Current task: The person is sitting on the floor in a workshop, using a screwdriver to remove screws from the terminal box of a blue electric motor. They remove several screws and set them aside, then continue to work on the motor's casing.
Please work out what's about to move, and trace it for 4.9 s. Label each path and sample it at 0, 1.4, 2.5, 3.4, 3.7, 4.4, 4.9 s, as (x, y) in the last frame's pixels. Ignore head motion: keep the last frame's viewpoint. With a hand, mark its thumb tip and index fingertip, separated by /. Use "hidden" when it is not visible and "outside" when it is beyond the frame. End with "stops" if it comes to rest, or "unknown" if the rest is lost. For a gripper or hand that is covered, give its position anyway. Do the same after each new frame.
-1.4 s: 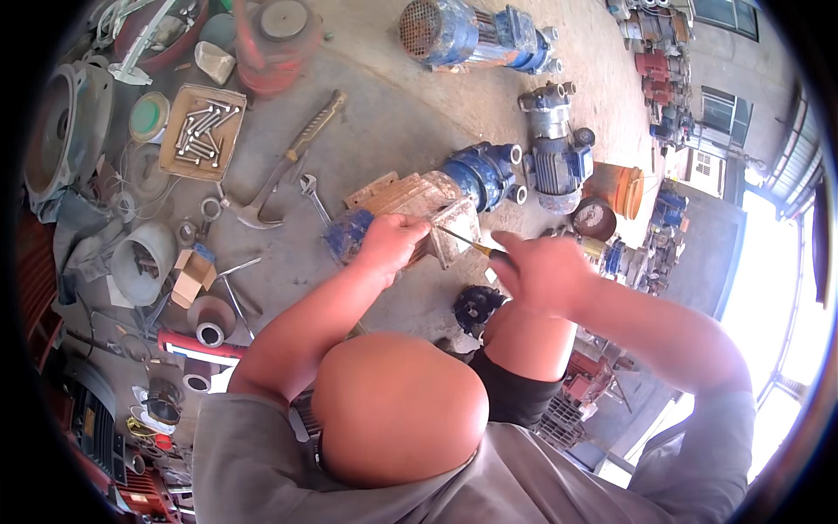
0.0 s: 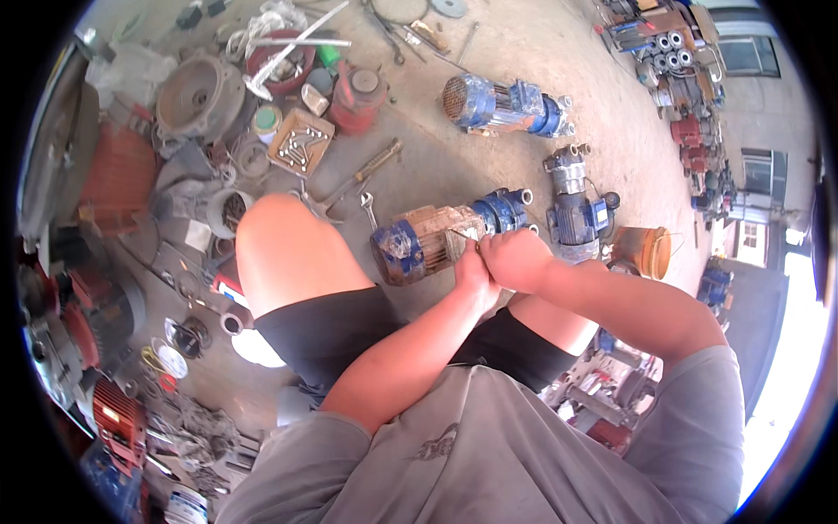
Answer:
screwdriver with dark green and yellow handle: (471, 241) (484, 236) (493, 232) (481, 230) (488, 237) (495, 206) (616, 170)
left hand: (472, 237)/(496, 235) (472, 230)/(481, 231) (471, 222)/(485, 226) (471, 225)/(485, 229) (472, 225)/(484, 228) (492, 257)/(499, 251) (487, 145)/(485, 143)
right hand: (494, 260)/(497, 249) (499, 246)/(502, 242) (500, 231)/(503, 245) (500, 241)/(502, 231) (499, 237)/(505, 236) (513, 197)/(512, 204) (637, 186)/(620, 171)

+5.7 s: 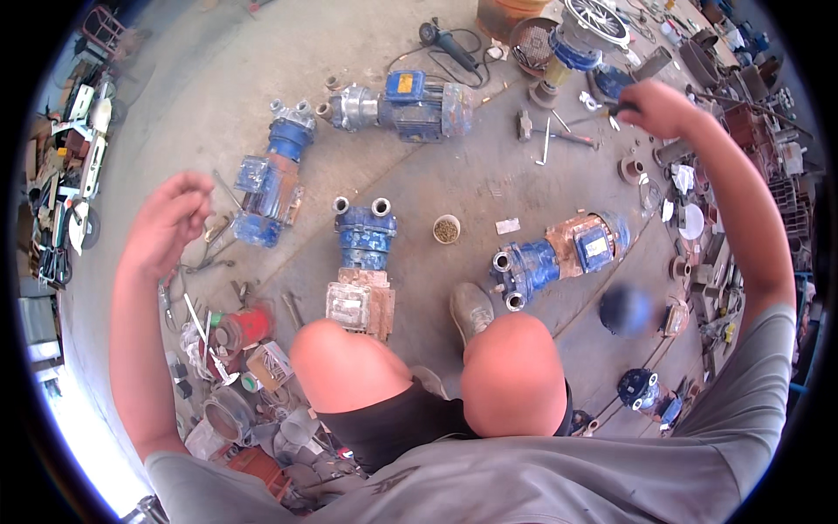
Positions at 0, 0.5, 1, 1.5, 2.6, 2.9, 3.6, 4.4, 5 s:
screwdriver with dark green and yellow handle: (619, 106) (308, 209) (258, 263) (262, 258) (321, 273) hidden hidden (302, 276) (298, 281)
small metal screw: hidden (233, 257) (231, 287) (224, 282) hidden hidden hidden hidden hidden
left hand: (203, 195)/(208, 189) (224, 257)/(236, 253) (216, 285)/(226, 290) (215, 280)/(222, 293) (337, 296)/(335, 283) (337, 298)/(337, 287) (329, 281)/(327, 275) (325, 275)/(321, 275) (320, 276)/(312, 273)
right hand: (627, 113)/(628, 104) (340, 220)/(343, 198) (274, 272)/(271, 250) (277, 265)/(272, 245) (329, 262)/(328, 258) (328, 280)/(323, 277) (317, 293)/(313, 287) (295, 292)/(289, 278) (293, 293)/(300, 276)

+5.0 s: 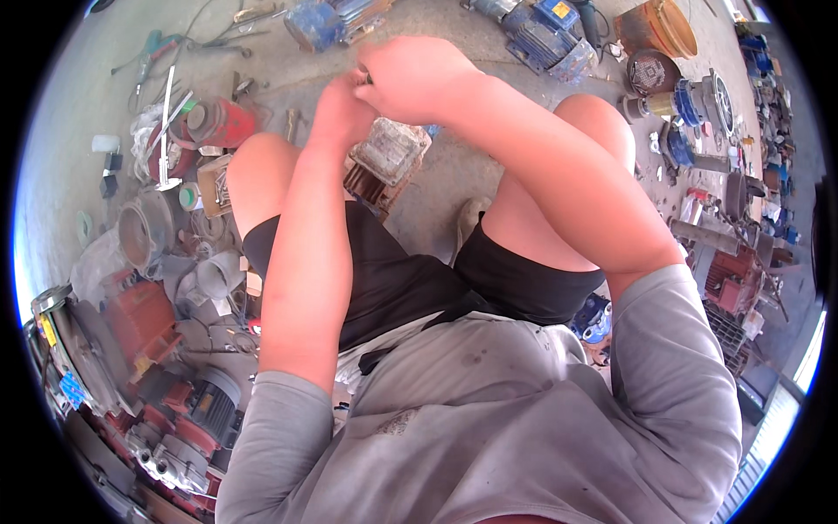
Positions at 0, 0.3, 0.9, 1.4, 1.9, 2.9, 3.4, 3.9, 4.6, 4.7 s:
screwdriver with dark green and yellow handle: (368, 80) (370, 79) (373, 77) (381, 90) (370, 108) (386, 103) (397, 106) (397, 106) (407, 118) (404, 116)
left hand: (388, 94)/(377, 87) (389, 92)/(379, 86) (395, 98)/(385, 91) (399, 106)/(392, 94) (379, 117)/(377, 112) (342, 122)/(351, 132) (352, 119)/(362, 131) (355, 115)/(369, 131) (366, 110)/(386, 111) (376, 117)/(402, 115)
right hand: (372, 82)/(388, 72) (368, 87)/(398, 80) (367, 79)/(387, 72) (386, 93)/(395, 89) (390, 103)/(406, 92) (414, 94)/(423, 91) (428, 102)/(435, 92) (417, 106)/(419, 92) (432, 122)/(435, 123) (433, 122)/(436, 123)

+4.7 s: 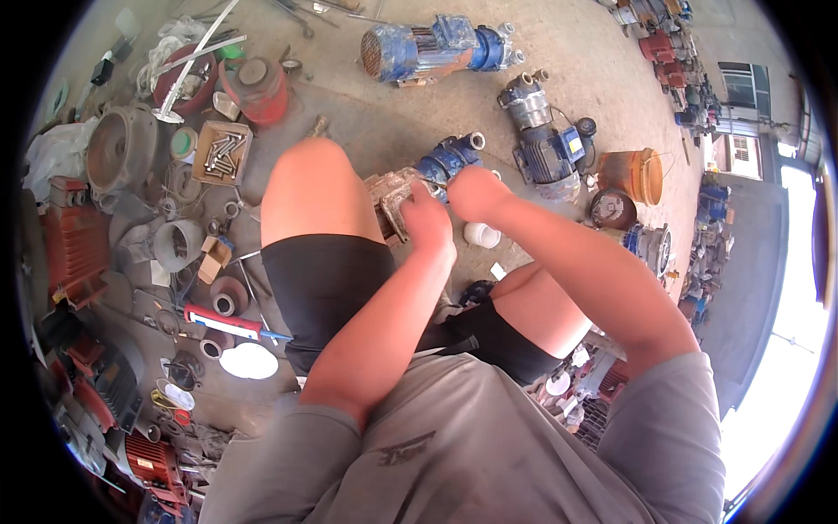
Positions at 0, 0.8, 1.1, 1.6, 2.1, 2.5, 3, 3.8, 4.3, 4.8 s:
screwdriver with dark green and yellow handle: (440, 187) (453, 184) (443, 176) (446, 172) (449, 185) (440, 180) (438, 179) (436, 177) (436, 170) (453, 156)
left hand: (416, 176)/(432, 183) (439, 172)/(456, 173) (441, 168)/(449, 172) (438, 164)/(450, 171) (439, 174)/(456, 175) (438, 171)/(453, 175) (432, 169)/(451, 168) (445, 193)/(441, 201) (416, 170)/(415, 167) (412, 174)/(405, 167)
right hand: (463, 205)/(461, 205) (461, 186)/(467, 193) (471, 190)/(470, 181) (464, 179)/(467, 174) (459, 193)/(463, 187) (466, 198)/(464, 186) (448, 179)/(461, 187) (469, 185)/(462, 179) (443, 172)/(449, 173) (452, 162)/(454, 146)

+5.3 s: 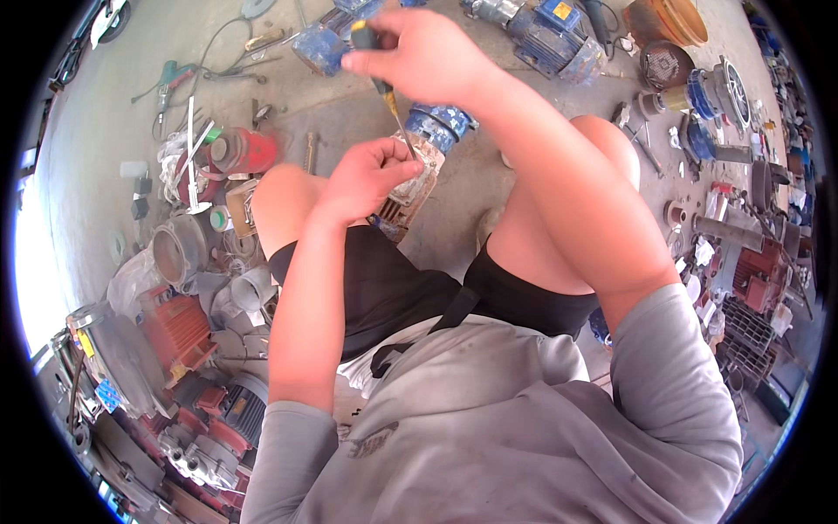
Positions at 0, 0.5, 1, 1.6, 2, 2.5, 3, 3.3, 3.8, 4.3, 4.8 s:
screwdriver with dark green and yellow handle: (382, 84) (411, 70) (414, 63) (389, 141) (394, 152) (395, 161) (396, 162) (398, 161) (403, 155) (406, 155) (433, 156)
small metal screw: hidden (430, 177) (441, 195) hidden hidden hidden hidden hidden hidden hidden hidden
left hand: (416, 164)/(411, 168) (412, 160)/(428, 180) (427, 180)/(435, 188) (401, 194)/(388, 192) (405, 199)/(392, 196) (402, 201)/(394, 196) (395, 199)/(391, 197) (390, 193)/(389, 192) (397, 202)/(392, 199) stops
right hand: (351, 67)/(372, 46) (387, 20)/(389, 45) outside/(375, 0) (382, 125)/(384, 106) (388, 141)/(387, 124) (399, 154)/(383, 141) (403, 156)/(385, 145) (401, 156)/(391, 143) (406, 150)/(397, 135) (406, 149)/(399, 134) (441, 145)/(439, 135)

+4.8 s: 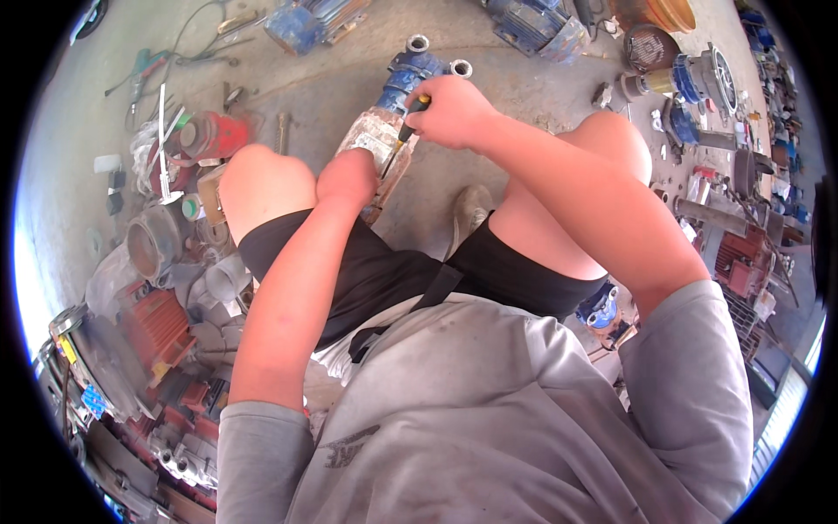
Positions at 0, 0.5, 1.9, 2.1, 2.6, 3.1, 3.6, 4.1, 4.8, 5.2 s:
screwdriver with dark green and yellow handle: (406, 131) (391, 162) (391, 190) (398, 185) (398, 186) (395, 182) (406, 180) (387, 185) (390, 181) (363, 86)
left hand: (370, 179)/(364, 171) (372, 171)/(366, 168) (388, 175)/(396, 190) (407, 177)/(407, 191) (401, 174)/(406, 187) (397, 172)/(403, 185) (407, 173)/(425, 177) (403, 169)/(419, 170) (390, 182)/(394, 182) (324, 242)/(330, 242)
right hand: (414, 119)/(413, 109) (396, 175)/(387, 156) (384, 183)/(406, 169) (398, 194)/(414, 174) (402, 188)/(411, 177) (405, 181)/(425, 172) (414, 202)/(412, 181) (408, 184)/(396, 180) (407, 182)/(407, 172) (380, 90)/(367, 84)

